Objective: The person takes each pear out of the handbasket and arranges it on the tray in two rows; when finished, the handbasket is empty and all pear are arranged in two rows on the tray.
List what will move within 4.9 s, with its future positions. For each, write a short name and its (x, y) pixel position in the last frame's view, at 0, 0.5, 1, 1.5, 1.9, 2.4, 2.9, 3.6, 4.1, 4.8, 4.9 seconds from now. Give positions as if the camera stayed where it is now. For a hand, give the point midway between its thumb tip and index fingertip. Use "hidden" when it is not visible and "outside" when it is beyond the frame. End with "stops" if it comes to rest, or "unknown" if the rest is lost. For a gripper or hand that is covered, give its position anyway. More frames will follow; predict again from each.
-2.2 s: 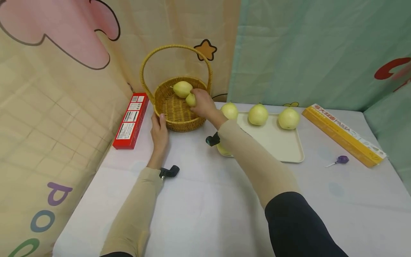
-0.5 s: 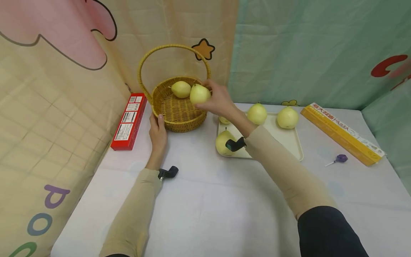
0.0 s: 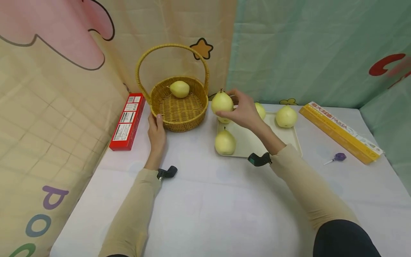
yellow-green pear: (222, 104) (246, 124) (254, 143) (259, 144) (258, 145) (253, 145) (247, 144) (258, 144) (252, 145) (257, 145) (257, 145)
right hand: (220, 103) (245, 122) (253, 140) (258, 135) (257, 138) (264, 131) (249, 138) (255, 139) (251, 139) (256, 136) (256, 132)

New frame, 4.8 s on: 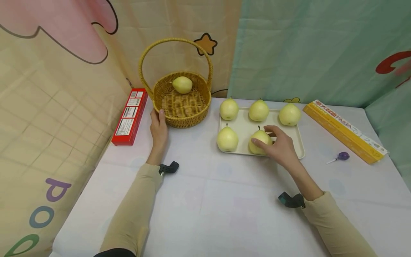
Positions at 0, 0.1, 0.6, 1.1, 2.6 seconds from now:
right hand: (259, 133) (259, 130) (220, 106) (187, 88) (178, 90)

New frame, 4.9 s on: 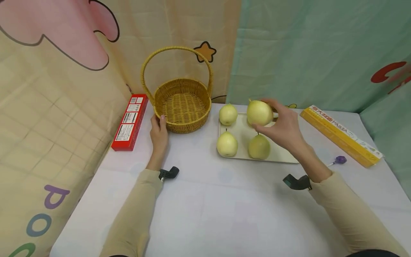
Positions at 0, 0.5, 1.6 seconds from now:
yellow-green pear: (259, 114) (289, 141) (290, 149)
right hand: (255, 112) (287, 140) (291, 145)

